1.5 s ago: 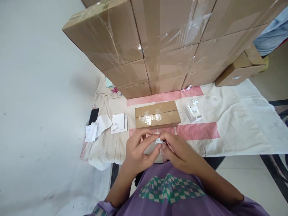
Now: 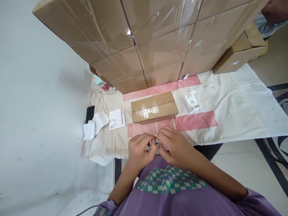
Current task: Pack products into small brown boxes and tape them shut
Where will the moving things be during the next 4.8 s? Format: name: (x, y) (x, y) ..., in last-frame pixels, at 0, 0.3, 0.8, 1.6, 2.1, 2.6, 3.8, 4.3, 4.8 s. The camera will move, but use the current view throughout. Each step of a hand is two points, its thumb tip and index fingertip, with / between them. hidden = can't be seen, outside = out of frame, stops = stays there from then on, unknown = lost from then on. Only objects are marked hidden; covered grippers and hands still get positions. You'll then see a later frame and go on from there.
crumpled white label: (157, 142) (156, 138) (156, 138) (154, 136) (158, 138) (160, 139) (189, 78) (189, 75) (189, 75)
left hand: (153, 139)/(155, 142) (152, 138)/(156, 136) (153, 137)/(156, 138) (152, 137)/(153, 135) (154, 136)/(151, 144) (159, 139)/(156, 145) (152, 132)/(154, 135) stops
right hand: (160, 143)/(160, 147) (160, 139)/(161, 144) (158, 139)/(157, 141) (162, 139)/(157, 140) (163, 136)/(165, 143) (165, 139)/(166, 144) (188, 81)/(187, 82) (184, 81)/(186, 83) (193, 77)/(192, 77)

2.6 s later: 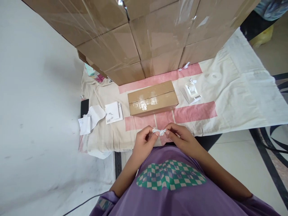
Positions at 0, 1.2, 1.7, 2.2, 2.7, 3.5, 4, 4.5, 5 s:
crumpled white label: (159, 132) (189, 67) (190, 64) stops
small white sticker: hidden hidden hidden (192, 69) (193, 66) (190, 106) (191, 104) (177, 97) (176, 100)
left hand: (158, 132)/(155, 138) (151, 125)/(152, 128) (151, 125)/(152, 128) (151, 126)/(152, 128) (151, 125)/(152, 128) (190, 108)/(188, 110) (189, 106)/(187, 103) (155, 98)/(153, 87) (155, 99)/(154, 87)
right hand: (165, 131)/(166, 136) (188, 70)/(187, 72) (184, 71)/(187, 72) (194, 65)/(193, 66) (194, 63)/(195, 73) (190, 109)/(189, 100) (192, 104)/(187, 106) (179, 95)/(177, 102) (175, 98)/(175, 103)

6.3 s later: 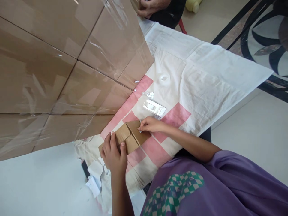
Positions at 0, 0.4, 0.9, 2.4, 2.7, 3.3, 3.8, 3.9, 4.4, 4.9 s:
small brown cardboard box: (126, 139) (126, 138) (126, 139) (126, 139) (128, 139) (128, 140) (129, 141) (129, 141) (130, 142) (131, 145)
left hand: (122, 141)/(114, 132) (121, 142)/(113, 133) (121, 142)/(113, 133) (129, 142)/(116, 135) (128, 143)/(116, 135) stops
right hand: (136, 131)/(142, 132) (140, 128)/(142, 132) (139, 131)/(144, 133) (141, 129)/(147, 128) (142, 129)/(147, 128) (142, 130)/(148, 128) (138, 131)/(147, 128) stops

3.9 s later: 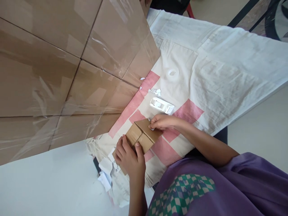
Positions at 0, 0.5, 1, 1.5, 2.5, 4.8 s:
small brown cardboard box: (137, 142) (136, 140) (135, 137) (136, 135) (140, 132) (182, 5)
left hand: (135, 143)/(124, 135) (135, 143)/(124, 136) (134, 143)/(124, 136) (134, 143)/(124, 136) (134, 143)/(124, 136) (80, 136)/(81, 134)
right hand: (145, 130)/(155, 128) (145, 130)/(155, 128) (145, 131)/(156, 126) (148, 131)/(156, 127) (151, 127)/(151, 125) (75, 137)/(80, 132)

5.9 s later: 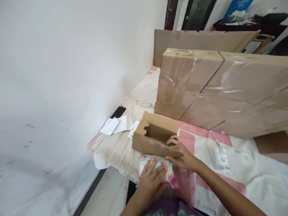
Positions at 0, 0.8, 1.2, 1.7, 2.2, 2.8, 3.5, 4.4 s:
small brown cardboard box: (156, 137) (191, 147) (195, 171) (191, 158) (189, 158) (181, 155) (177, 155) (179, 147)
pink and teal tissue pack: (157, 170) (173, 184) (199, 140) (184, 159) (180, 158) (183, 158) hidden hidden
left hand: (167, 184)/(170, 170) (168, 202)/(174, 167) (201, 161)/(201, 126) (185, 171)/(195, 154) (181, 169)/(189, 156) (162, 145)/(161, 131) (170, 164)/(175, 151) (173, 156)/(177, 146)
right hand: (165, 156)/(169, 157) (199, 174)/(199, 156) (219, 180)/(218, 166) (219, 188)/(219, 170) (216, 184)/(218, 170) (199, 172)/(204, 158) (225, 171)/(222, 160) (227, 164)/(227, 166)

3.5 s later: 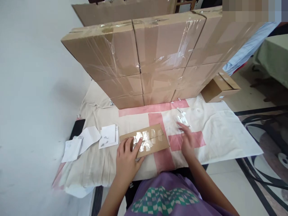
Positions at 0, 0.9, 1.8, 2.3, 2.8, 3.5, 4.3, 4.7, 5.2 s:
small brown cardboard box: (144, 142) (144, 134) (142, 131) (142, 131) (142, 130) stops
strip of clear tape: hidden hidden hidden hidden hidden (187, 130) (179, 139) (160, 148) (157, 159)
left hand: (142, 152)/(141, 139) (142, 144)/(142, 134) (143, 142)/(140, 132) (144, 140)/(140, 131) (144, 140)/(140, 131) (144, 140)/(140, 130) (145, 138)/(144, 131) (161, 149)/(160, 147) (153, 156)/(155, 155)
right hand: (182, 132)/(179, 125) (186, 123)/(187, 125) (190, 123)/(189, 127) (191, 125)/(192, 132) (190, 126)/(192, 133) (189, 128)/(190, 133) (181, 138)/(178, 139) (163, 150)/(158, 151) (154, 144)/(155, 149)

